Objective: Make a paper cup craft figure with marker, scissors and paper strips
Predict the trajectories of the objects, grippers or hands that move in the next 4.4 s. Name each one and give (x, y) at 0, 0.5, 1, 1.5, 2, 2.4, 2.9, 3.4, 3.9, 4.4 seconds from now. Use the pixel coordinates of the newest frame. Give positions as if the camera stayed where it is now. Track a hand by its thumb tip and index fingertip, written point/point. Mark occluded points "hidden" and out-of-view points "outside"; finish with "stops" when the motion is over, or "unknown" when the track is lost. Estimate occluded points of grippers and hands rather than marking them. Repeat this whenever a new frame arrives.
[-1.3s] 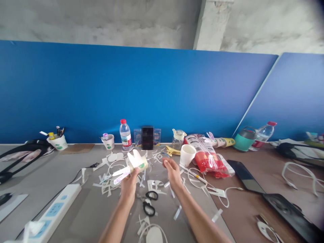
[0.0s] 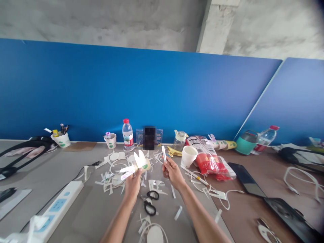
paper cup figure with ears: (140, 165) (126, 163) (112, 161) (122, 161) (126, 161) (131, 162) (145, 169) (151, 171) (150, 169) (148, 167)
white marker with purple end: hidden hidden (139, 176) (139, 176) (139, 176) (145, 177) (173, 152) (178, 158) (173, 160) (168, 163)
purple marker cap: hidden hidden hidden hidden (134, 174) (135, 175) (168, 145) (165, 147) (165, 149) (161, 151)
black-handled scissors: (149, 200) (149, 200) (149, 200) (153, 199) (158, 198) (166, 192) (160, 196) stops
white marker with brown cap: (164, 155) (162, 162) (171, 171) stops
right hand: (164, 161)/(161, 158) (165, 169)/(163, 167) (169, 164)/(166, 158) (130, 211)/(127, 190) (152, 175)/(152, 175) (147, 184)/(144, 181) (173, 160)/(171, 152) (162, 169)/(161, 159) (162, 170)/(159, 159) (159, 172)/(155, 162)

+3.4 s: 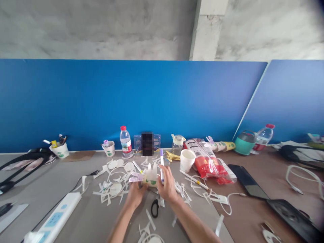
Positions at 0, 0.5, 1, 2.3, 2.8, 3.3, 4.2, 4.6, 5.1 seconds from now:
paper cup figure with ears: (149, 178) (148, 176) (146, 174) (142, 173) stops
white marker with purple end: (162, 164) (161, 166) (158, 169) (165, 178) (148, 194) (155, 183) (151, 188) (167, 177) (171, 167)
purple marker cap: (161, 153) (162, 154) (158, 157) (157, 156) hidden hidden hidden hidden (144, 187)
left hand: (147, 183)/(147, 177) (144, 180)/(144, 178) (141, 179)/(143, 179) unknown
right hand: (161, 175)/(158, 165) (160, 176)/(157, 165) (158, 178)/(154, 168) (159, 177)/(154, 173) (155, 191)/(148, 186) (163, 172)/(161, 182) (157, 181)/(154, 189) (173, 166)/(169, 173) (170, 165)/(168, 164)

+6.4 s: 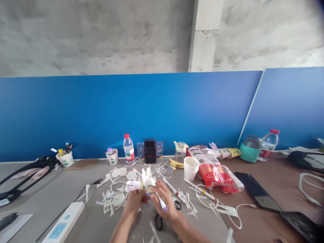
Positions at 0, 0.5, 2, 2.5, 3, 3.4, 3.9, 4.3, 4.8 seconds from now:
white marker with purple end: (160, 201) (159, 200) (162, 194) (162, 193) (162, 193) (162, 192) (163, 192) (165, 190) (162, 193)
right hand: (154, 195)/(149, 188) (153, 196)/(148, 192) (157, 187)/(153, 183) (157, 188)/(154, 183) (157, 188)/(153, 183) (158, 187)/(153, 182) (158, 187)/(155, 182) (159, 184)/(155, 181) (157, 188)/(153, 184)

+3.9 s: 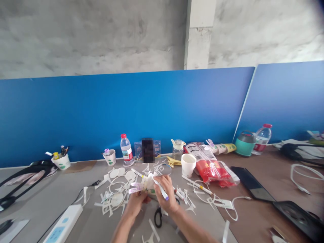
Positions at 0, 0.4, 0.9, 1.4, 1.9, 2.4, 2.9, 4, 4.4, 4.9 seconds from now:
left hand: (149, 190)/(148, 193) (149, 190)/(149, 197) (148, 190)/(149, 195) (148, 190)/(148, 196) (148, 189)/(148, 194) (148, 187)/(147, 192) (147, 187)/(147, 191) (147, 186)/(145, 190) (145, 185)/(145, 189) (144, 185)/(144, 189)
right hand: (156, 185)/(153, 181) (157, 183)/(153, 179) (155, 187)/(151, 183) (155, 186)/(152, 183) (155, 187)/(151, 185) (155, 188)/(151, 188) stops

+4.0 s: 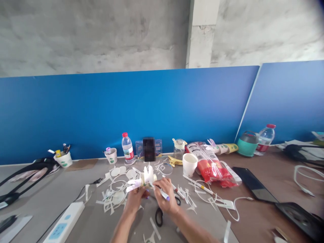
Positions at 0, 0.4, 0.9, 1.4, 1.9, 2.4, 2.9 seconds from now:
right hand: (156, 187)/(152, 189) (155, 186)/(152, 188) (156, 186)/(152, 188) (156, 185)/(153, 186) (157, 184)/(154, 184) (158, 182)/(155, 181) (155, 186)/(152, 185)

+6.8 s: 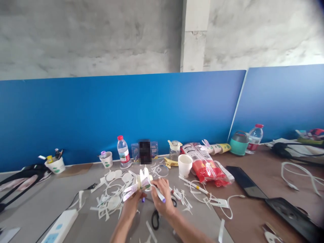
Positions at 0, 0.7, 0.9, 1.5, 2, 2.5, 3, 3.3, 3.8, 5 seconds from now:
white marker with purple end: (158, 194) (158, 195) (158, 196) (155, 200) (161, 193) (161, 193) (162, 193) (164, 191) (165, 191) (164, 187)
right hand: (153, 187)/(150, 187) (153, 187)/(150, 187) (153, 188)/(150, 188) (151, 191)/(148, 190) (153, 188)/(150, 188) (154, 186)/(151, 186) (156, 186)/(152, 188) (157, 184)/(155, 189) (157, 183)/(155, 188) (158, 181)/(155, 183)

